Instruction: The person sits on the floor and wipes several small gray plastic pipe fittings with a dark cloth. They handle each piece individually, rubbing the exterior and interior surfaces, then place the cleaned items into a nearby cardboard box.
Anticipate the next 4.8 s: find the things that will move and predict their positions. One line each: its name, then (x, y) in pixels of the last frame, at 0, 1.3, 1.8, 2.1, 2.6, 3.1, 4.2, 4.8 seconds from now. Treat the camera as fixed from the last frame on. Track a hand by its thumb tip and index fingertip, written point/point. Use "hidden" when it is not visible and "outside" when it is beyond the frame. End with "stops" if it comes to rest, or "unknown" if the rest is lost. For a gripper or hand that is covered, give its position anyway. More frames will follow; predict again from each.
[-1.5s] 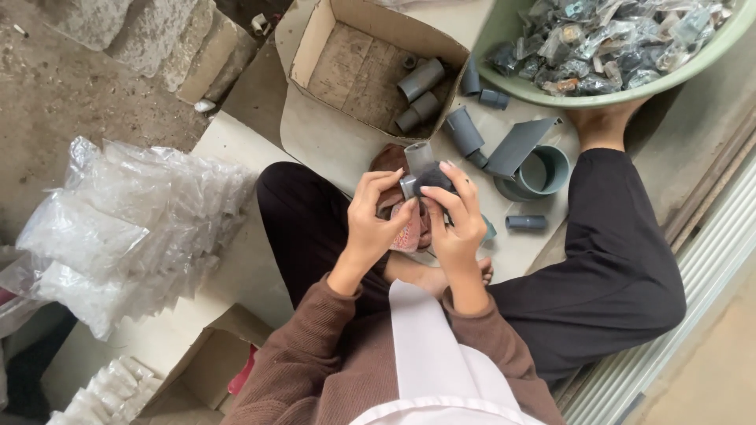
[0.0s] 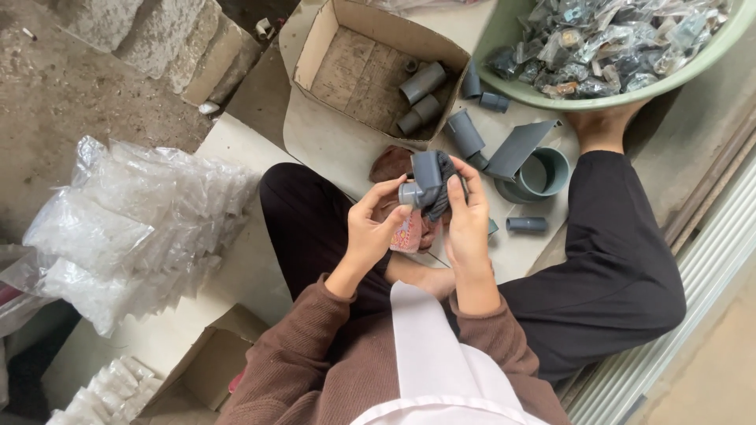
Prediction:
gray plastic elbow pipe fitting: (421, 181) (411, 211) (388, 224) (383, 213) (393, 213) (389, 209) (419, 164) (405, 175)
dark gray cloth: (442, 189) (437, 200) (406, 217) (401, 212) (432, 208) (422, 212) (420, 186) (417, 215)
left hand: (410, 205)/(403, 178) (385, 200)/(411, 205) (387, 246)/(399, 184) (350, 190)/(387, 169) (365, 175)/(410, 165) (348, 169)/(401, 172) (379, 126)/(431, 145) (352, 166)/(391, 148)
right hand: (456, 177)/(453, 160) (447, 217)/(448, 167) (417, 204)/(405, 190) (400, 216)/(408, 182) (428, 206)/(440, 188) (411, 205)/(412, 203) (408, 212)/(392, 210) (426, 185)/(424, 166)

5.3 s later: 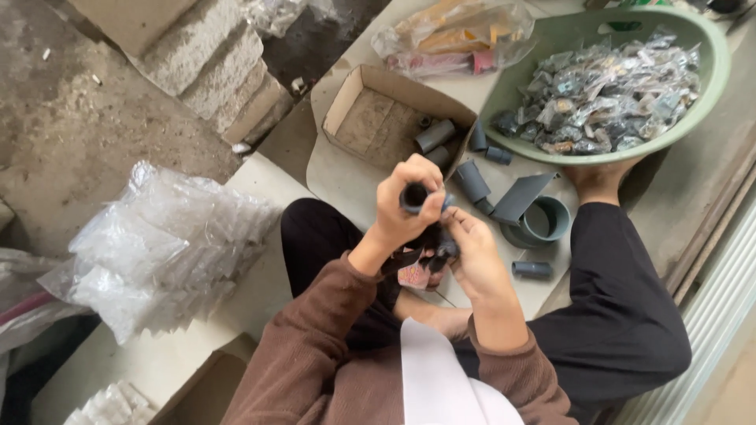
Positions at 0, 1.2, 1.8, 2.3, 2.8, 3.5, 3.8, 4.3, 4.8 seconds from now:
gray plastic elbow pipe fitting: (423, 199) (414, 178) (398, 197) (408, 219) (397, 199) (408, 219) (400, 215) (407, 216) (415, 221)
dark gray cloth: (435, 240) (449, 199) (438, 223) (442, 239) (456, 188) (433, 192) (423, 219) (428, 245) (435, 215)
left hand: (446, 192)/(432, 188) (420, 146)/(423, 159) (405, 172)/(400, 186) (423, 200)/(412, 214) (402, 175)/(398, 191) (403, 198)/(409, 224) (388, 195)/(399, 220) (380, 181)/(381, 215) (416, 185)/(427, 217)
right hand: (441, 214)/(434, 218) (455, 203)/(450, 199) (423, 223)/(430, 211) (428, 221)/(436, 215) (424, 213)/(425, 210) (448, 211)/(424, 220) (440, 208)/(422, 217) (427, 229)/(429, 226) (447, 208)/(432, 210)

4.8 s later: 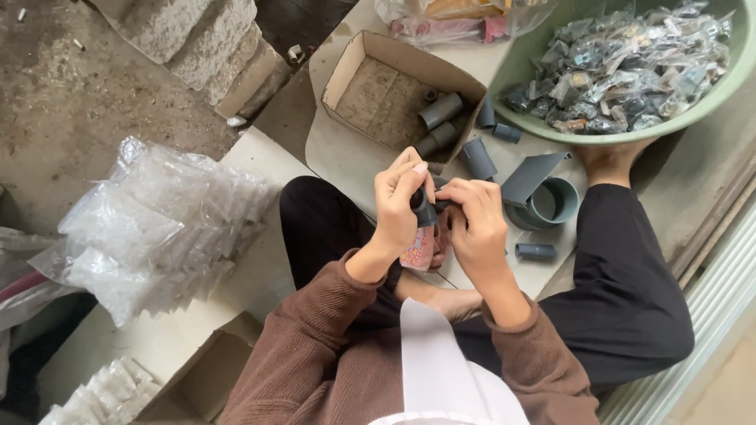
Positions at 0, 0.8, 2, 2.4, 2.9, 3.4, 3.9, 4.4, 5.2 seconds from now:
gray plastic elbow pipe fitting: (422, 205) (421, 200) (427, 223) (415, 209) (409, 201) (411, 205) (415, 196) (420, 208) (412, 210)
dark gray cloth: (443, 199) (450, 192) (457, 204) (447, 220) (482, 194) (427, 218) (423, 213) (436, 221) (440, 213)
left hand: (424, 168)/(435, 201) (422, 164)/(435, 196) (422, 183)/(440, 221) (353, 188)/(435, 175) (441, 196)/(444, 178) (443, 199)/(438, 199) (387, 176)/(416, 147) (398, 175)/(421, 163) (401, 187)/(415, 194)
right hand: (455, 191)/(440, 194) (459, 199)/(436, 209) (463, 195)/(449, 203) (445, 218)/(443, 223) (517, 194)/(515, 186) (437, 221)/(439, 207) (429, 219)/(416, 215) (421, 230)/(442, 214) (435, 213)/(454, 194)

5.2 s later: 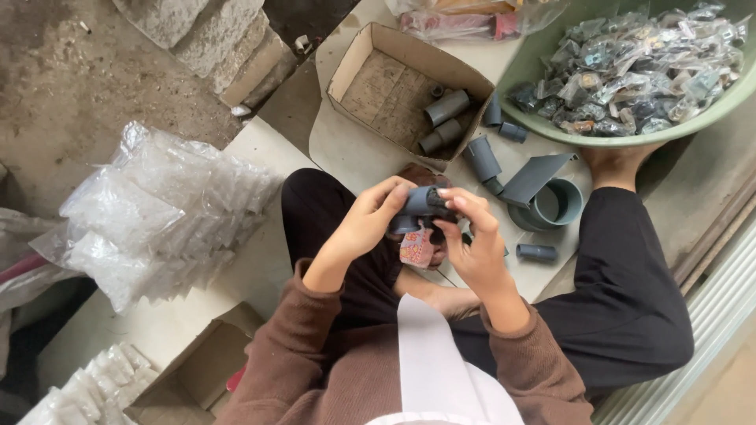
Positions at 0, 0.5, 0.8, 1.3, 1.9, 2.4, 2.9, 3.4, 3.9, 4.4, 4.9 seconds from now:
gray plastic elbow pipe fitting: (413, 207) (410, 212) (417, 215) (418, 209) (431, 207) (428, 193) (419, 195) (423, 195) (399, 185) (430, 196) (428, 177)
dark gray cloth: (442, 210) (438, 224) (440, 240) (437, 261) (451, 251) (466, 223) (457, 228) (454, 249) (483, 212) (449, 198) (454, 197)
left hand: (404, 183)/(417, 191) (398, 186)/(423, 202) (408, 190)/(422, 205) (431, 223)/(426, 187) (432, 228)/(439, 210) (423, 206)/(421, 157) (429, 208)/(411, 137) (411, 208)/(421, 218) (397, 192)/(373, 170) (429, 208)/(422, 177) (416, 187)/(426, 171)
right hand: (437, 210)/(457, 192) (432, 219)/(441, 200) (439, 221)/(433, 218) (446, 228)/(435, 213) (457, 217)/(464, 204) (462, 203)/(454, 187) (453, 209)/(471, 180) (457, 210)/(446, 194) (508, 200)/(508, 196) (462, 187)/(452, 176) (432, 207)/(434, 192)

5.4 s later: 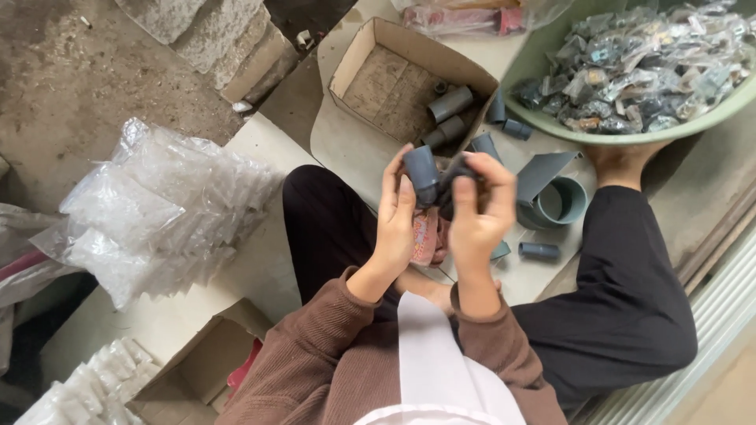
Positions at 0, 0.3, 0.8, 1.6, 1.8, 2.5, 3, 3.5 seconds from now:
gray plastic elbow pipe fitting: (423, 177) (408, 163) (409, 173) (418, 172) (419, 173) (424, 176) (422, 169) (415, 166)
dark gray cloth: (456, 189) (418, 186) (424, 198) (430, 200) (430, 197) (449, 207) (447, 216) (435, 207)
left hand: (399, 178)/(401, 145) (393, 177)/(400, 153) (406, 188)/(414, 159) (399, 193)/(434, 149) (388, 190)/(430, 149) (409, 194)/(442, 161) (375, 183)/(428, 132) (404, 221)/(427, 144)
right hand: (463, 176)/(474, 158) (416, 195)/(416, 182) (433, 191)/(423, 186) (437, 198)/(422, 191) (450, 187)/(432, 182) (455, 200)/(430, 198) (467, 199)/(453, 194) (446, 204)/(437, 194)

